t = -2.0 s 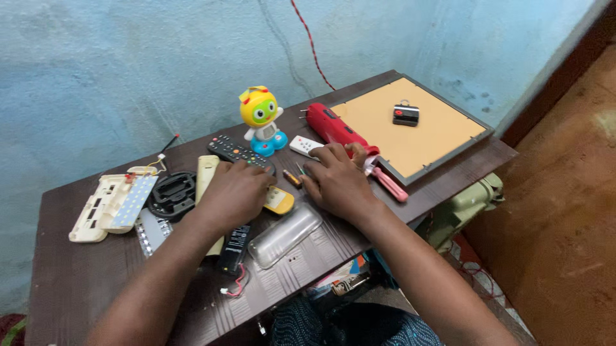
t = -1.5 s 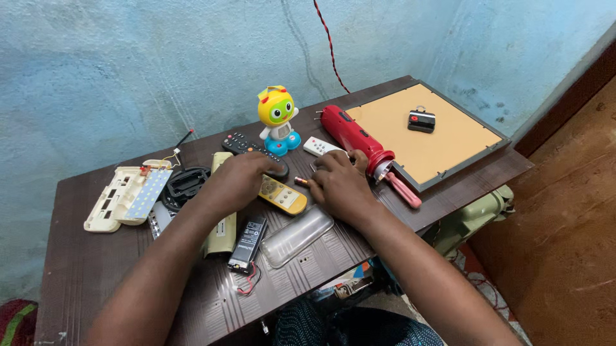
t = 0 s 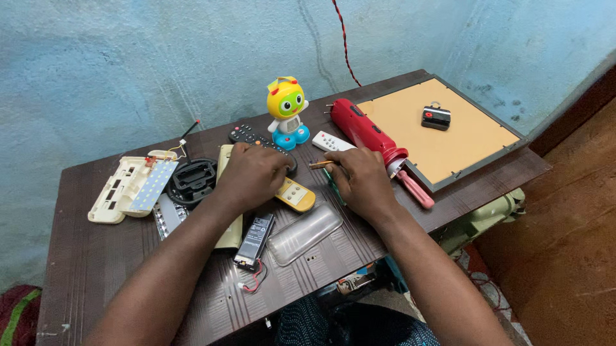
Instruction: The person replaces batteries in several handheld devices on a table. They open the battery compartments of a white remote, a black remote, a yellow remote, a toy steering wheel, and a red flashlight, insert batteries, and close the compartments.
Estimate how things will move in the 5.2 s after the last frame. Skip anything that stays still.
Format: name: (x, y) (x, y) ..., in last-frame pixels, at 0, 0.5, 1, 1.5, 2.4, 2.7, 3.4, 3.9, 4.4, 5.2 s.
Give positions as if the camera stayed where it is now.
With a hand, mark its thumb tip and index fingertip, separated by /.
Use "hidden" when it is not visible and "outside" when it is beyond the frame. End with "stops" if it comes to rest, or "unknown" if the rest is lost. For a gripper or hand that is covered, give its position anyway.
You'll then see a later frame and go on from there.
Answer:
black and copper AA battery: (321, 164) (318, 168) (307, 165) (285, 154) (282, 157) (287, 152) (299, 135) (295, 137) (296, 136) (280, 147)
black toy steering wheel with antenna: (193, 182) (193, 182) (193, 182) (193, 182) (201, 169) (199, 137) (238, 134) (263, 150) (263, 137) (265, 142)
flat white LED board: (154, 185) (154, 185) (154, 185) (140, 193) hidden hidden hidden hidden (187, 162) (187, 162)
left hand: (284, 173)/(289, 168) (191, 123)/(195, 112) (179, 140)/(170, 129) (174, 165)/(174, 145) (199, 135)/(196, 138) (193, 106)/(188, 113) (227, 97)/(221, 106) (255, 114)/(254, 121) (237, 105)/(247, 113) (255, 113)/(253, 112)
right hand: (328, 169)/(328, 157) (325, 173)/(319, 160) (315, 170)/(311, 158) (290, 154)/(285, 146) (288, 158)/(282, 148) (294, 150)/(289, 142) (308, 129)/(307, 123) (303, 134)/(306, 127) (308, 130)/(307, 126) (288, 153)/(284, 138)

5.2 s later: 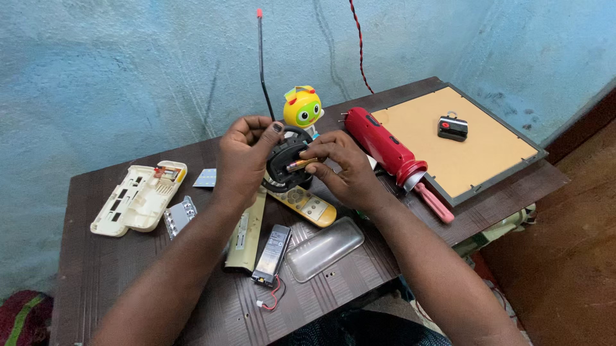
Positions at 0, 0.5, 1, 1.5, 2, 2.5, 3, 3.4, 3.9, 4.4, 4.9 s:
black and copper AA battery: (301, 164) (301, 165) (334, 136) (320, 145) (301, 164) (290, 174) (279, 177) (290, 178) (290, 185) (300, 171) (301, 172)
black toy steering wheel with antenna: (289, 161) (285, 164) (288, 169) (289, 174) (283, 167) (282, 166) (277, 166) (286, 170) (292, 173) (297, 160) (300, 159)
left hand: (276, 128)/(273, 126) (261, 144)/(274, 140) (257, 153)/(267, 148) (269, 155)/(278, 157) (258, 158)/(265, 152) (260, 159)/(265, 150) (256, 158)/(259, 151) (261, 157)/(269, 153) (268, 157)/(276, 154) (292, 174)/(282, 141) (296, 174)/(284, 140)
right hand: (309, 170)/(306, 155) (312, 171)/(313, 157) (338, 147)/(339, 118) (322, 157)/(326, 132) (310, 171)/(320, 158) (299, 175)/(306, 163) (285, 189)/(287, 164) (314, 162)/(310, 151) (303, 180)/(301, 139) (311, 163)/(312, 131) (311, 162)/(314, 132)

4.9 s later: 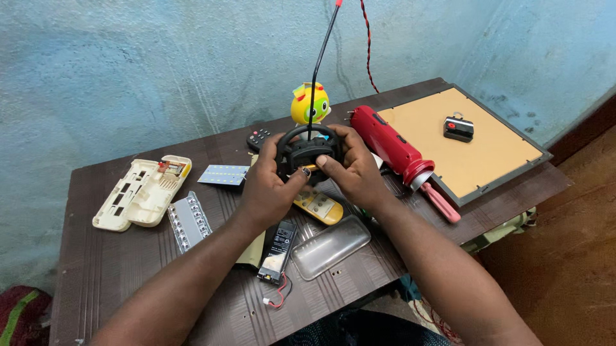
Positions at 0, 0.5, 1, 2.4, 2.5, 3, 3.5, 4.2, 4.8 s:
black and copper AA battery: (310, 168) (339, 151) (354, 159) (287, 186) (286, 186) (278, 195) (284, 196) (292, 198) (292, 198)
black toy steering wheel with antenna: (309, 156) (338, 139) (352, 152) (286, 184) (285, 183) (275, 192) (285, 194) (291, 198) (291, 198)
red flashlight: (390, 143) (390, 143) (390, 143) (390, 143) (390, 143) (390, 143) (390, 143) (390, 143) (422, 153)
silver flashlight reflector cone: (422, 179) (422, 179) (422, 179) (422, 179) (422, 179) (422, 179) (422, 179) (422, 179) (425, 194)
left hand: (305, 170)/(294, 136) (301, 164)/(298, 129) (282, 165)/(290, 161) (254, 187)/(244, 156) (252, 184)/(243, 157) (250, 182)/(245, 163) (288, 178)/(277, 162) (385, 197)/(394, 168) (423, 194)/(452, 166)
right hand: (320, 159)/(323, 129) (354, 134)/(361, 103) (369, 136)/(366, 116) (297, 175)/(297, 160) (296, 175)/(295, 161) (287, 199)/(287, 169) (308, 179)/(311, 162) (409, 217)/(450, 164) (421, 207)/(456, 175)

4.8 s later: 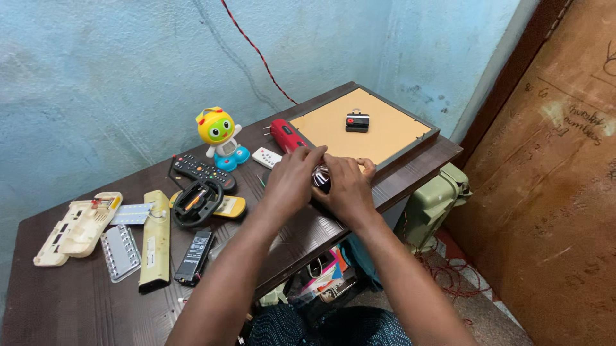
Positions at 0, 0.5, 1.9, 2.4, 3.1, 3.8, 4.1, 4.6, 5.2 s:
red flashlight: (293, 142) (290, 146) (303, 157) (306, 155) stops
silver flashlight reflector cone: (321, 177) (320, 180) (330, 158) (327, 160) (320, 164) (315, 159) (315, 159) (315, 156) (321, 161)
left hand: (306, 176)/(322, 148) (296, 180)/(312, 157) (311, 179)/(299, 138) stops
right hand: (310, 188)/(325, 154) (306, 194)/(320, 160) (321, 177)/(342, 154) (314, 181)/(332, 153) (304, 181)/(330, 154) (302, 181)/(328, 147) (299, 180)/(321, 147) (307, 173)/(303, 157) (301, 180)/(326, 143)

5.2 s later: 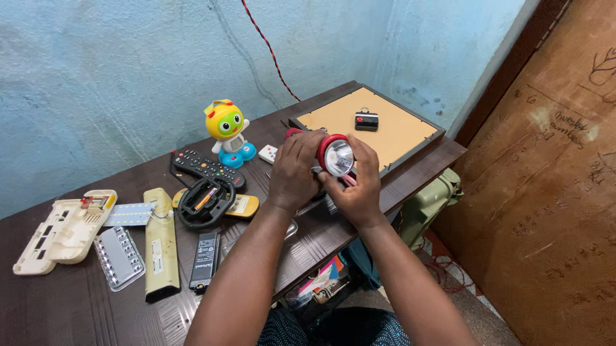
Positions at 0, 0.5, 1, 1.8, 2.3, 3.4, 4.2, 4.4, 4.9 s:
red flashlight: (321, 149) (322, 151) (324, 145) (312, 128) (300, 125) (278, 142) (281, 152) stops
silver flashlight reflector cone: (339, 158) (355, 150) (339, 167) (311, 155) (316, 173) (348, 155) (352, 152) stops
left hand: (323, 166)/(323, 132) (329, 169)/(322, 133) (328, 167)/(320, 130) (323, 151)/(298, 119) (315, 147)/(301, 132) (317, 147)/(311, 136) (322, 153)/(320, 139) (323, 151)/(318, 139) (323, 153)/(311, 136)
right hand: (323, 176)/(351, 139) (351, 162)/(363, 135) (353, 161)/(368, 155) (325, 171)/(335, 156) (322, 177)/(328, 167) (335, 168)/(337, 148) (343, 155)/(341, 145) (339, 152)/(339, 142) (337, 154)/(337, 138)

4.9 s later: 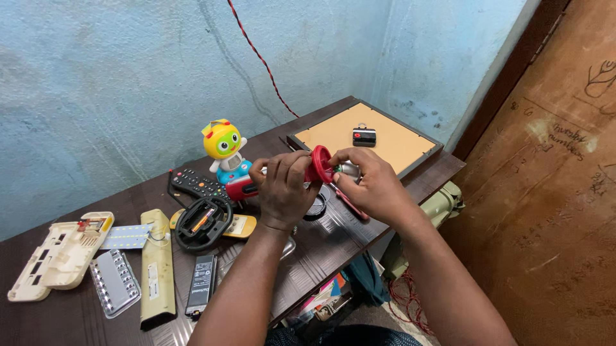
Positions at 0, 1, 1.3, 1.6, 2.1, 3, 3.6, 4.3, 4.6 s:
red flashlight: (283, 177) (291, 177) (290, 177) (296, 175) (294, 175) (299, 176) (301, 175) (300, 174) (296, 175)
silver flashlight reflector cone: (347, 171) (350, 168) (348, 166) (344, 159) (345, 158) (345, 161) (336, 170) (322, 173) (316, 172)
left hand: (321, 174)/(307, 159) (331, 179)/(308, 163) (330, 178)/(307, 163) (331, 180)/(303, 164) (330, 183)/(308, 164) (332, 184)/(305, 162) (334, 189)/(306, 163) (332, 186)/(302, 163) (327, 184)/(300, 162)
right hand: (334, 176)/(334, 160) (334, 177)/(334, 157) (333, 176)/(332, 153) (330, 174)/(341, 139) (334, 165)/(341, 140) (350, 174)/(341, 142) (326, 202)/(335, 149) (316, 205)/(316, 155) (320, 185)/(310, 160)

